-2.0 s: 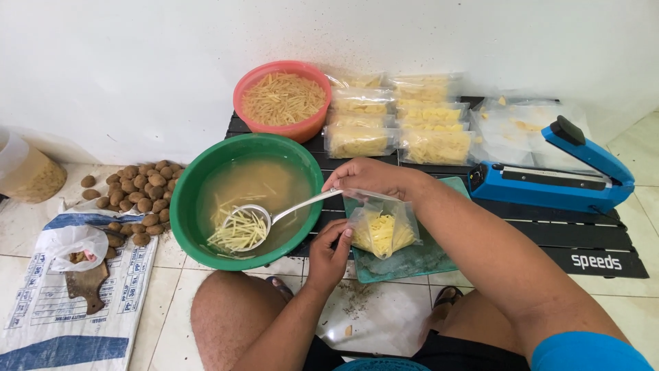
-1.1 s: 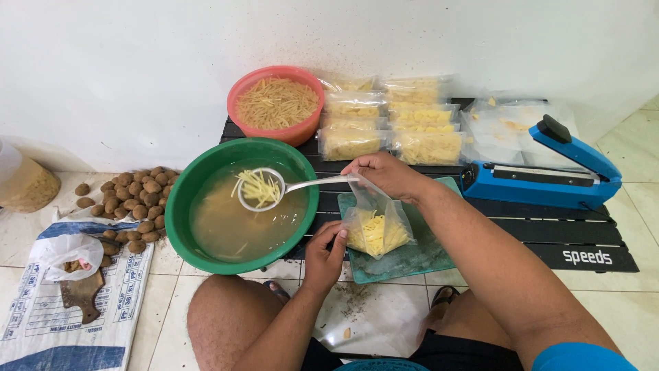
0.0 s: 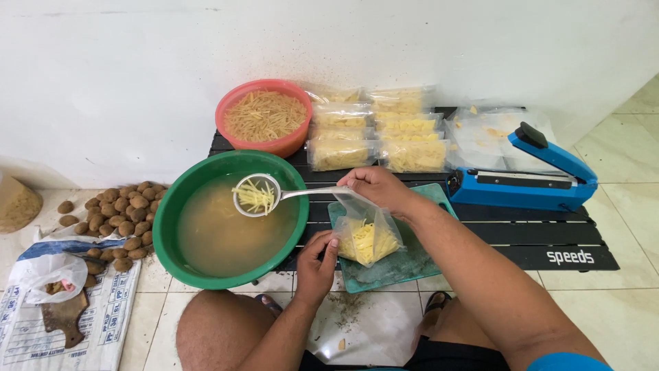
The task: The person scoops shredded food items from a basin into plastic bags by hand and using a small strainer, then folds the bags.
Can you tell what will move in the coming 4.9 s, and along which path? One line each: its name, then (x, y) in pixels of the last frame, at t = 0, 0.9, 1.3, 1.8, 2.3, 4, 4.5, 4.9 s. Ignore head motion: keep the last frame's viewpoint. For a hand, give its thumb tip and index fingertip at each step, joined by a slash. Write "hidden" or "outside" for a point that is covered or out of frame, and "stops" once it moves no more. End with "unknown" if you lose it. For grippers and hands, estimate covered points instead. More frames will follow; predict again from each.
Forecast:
left hand: (332, 239)/(344, 238) (336, 242)/(343, 237) (338, 239)/(340, 223) (343, 255)/(332, 219) (357, 280)/(330, 230) (232, 283)/(225, 283) unknown

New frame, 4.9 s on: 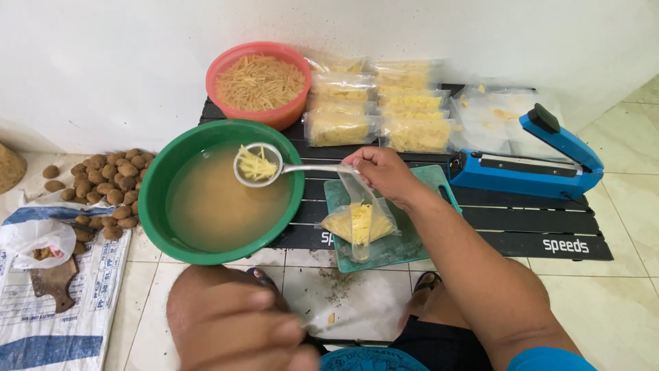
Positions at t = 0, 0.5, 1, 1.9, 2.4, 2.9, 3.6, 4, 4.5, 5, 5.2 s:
small metal strainer with potato shreds: (274, 167) (274, 170) (272, 170) (271, 168) (279, 173) (285, 173) (290, 176) (288, 180) (284, 176) stops
left hand: (216, 332)/(226, 333) (334, 241)/(332, 211) (328, 228)/(332, 224) (325, 228)/(331, 223) (324, 228)/(330, 224) (324, 228)/(329, 224) (323, 227)/(328, 223) stops
right hand: (356, 164)/(344, 166) (356, 164)/(344, 168) (357, 165)/(345, 168) (357, 167)/(345, 170) (369, 167)/(357, 171) (374, 171)/(362, 173) (380, 172)/(368, 175) (380, 171)/(368, 175) (376, 171)/(364, 175) (372, 173)/(358, 177) (371, 174)/(359, 176)

